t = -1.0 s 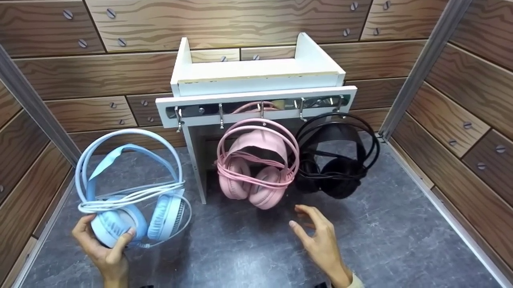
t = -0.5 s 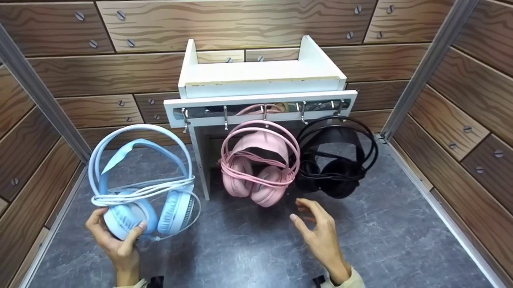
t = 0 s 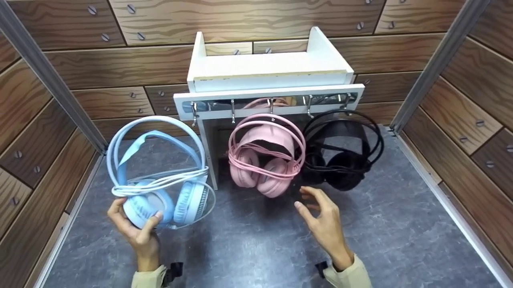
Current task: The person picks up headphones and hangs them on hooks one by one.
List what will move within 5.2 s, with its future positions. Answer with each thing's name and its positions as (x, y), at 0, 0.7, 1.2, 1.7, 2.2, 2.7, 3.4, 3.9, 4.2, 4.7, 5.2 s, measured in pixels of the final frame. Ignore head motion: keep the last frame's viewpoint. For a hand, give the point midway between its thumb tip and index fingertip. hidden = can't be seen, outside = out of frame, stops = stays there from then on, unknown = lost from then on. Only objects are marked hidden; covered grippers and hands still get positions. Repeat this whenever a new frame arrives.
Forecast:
light blue headphones: (159, 175) (163, 175) (164, 176) (164, 176) (165, 176) (167, 175) (168, 175) (168, 175) (169, 174) (170, 174) (174, 175)
left hand: (155, 206) (159, 207) (160, 207) (160, 208) (159, 207) (162, 206) (163, 206) (162, 205) (163, 204) (165, 204) (168, 205)

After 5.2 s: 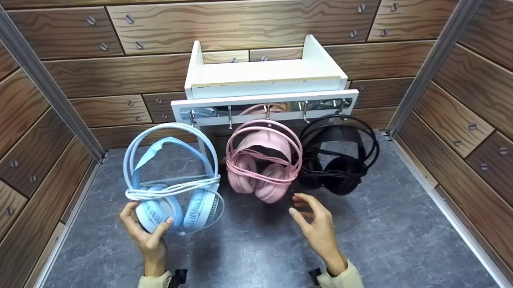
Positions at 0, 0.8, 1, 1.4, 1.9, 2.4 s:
light blue headphones: (172, 182) (181, 181) (181, 180) (185, 179) (188, 176) (188, 175)
left hand: (166, 211) (175, 210) (176, 210) (182, 207) (185, 204) (184, 202)

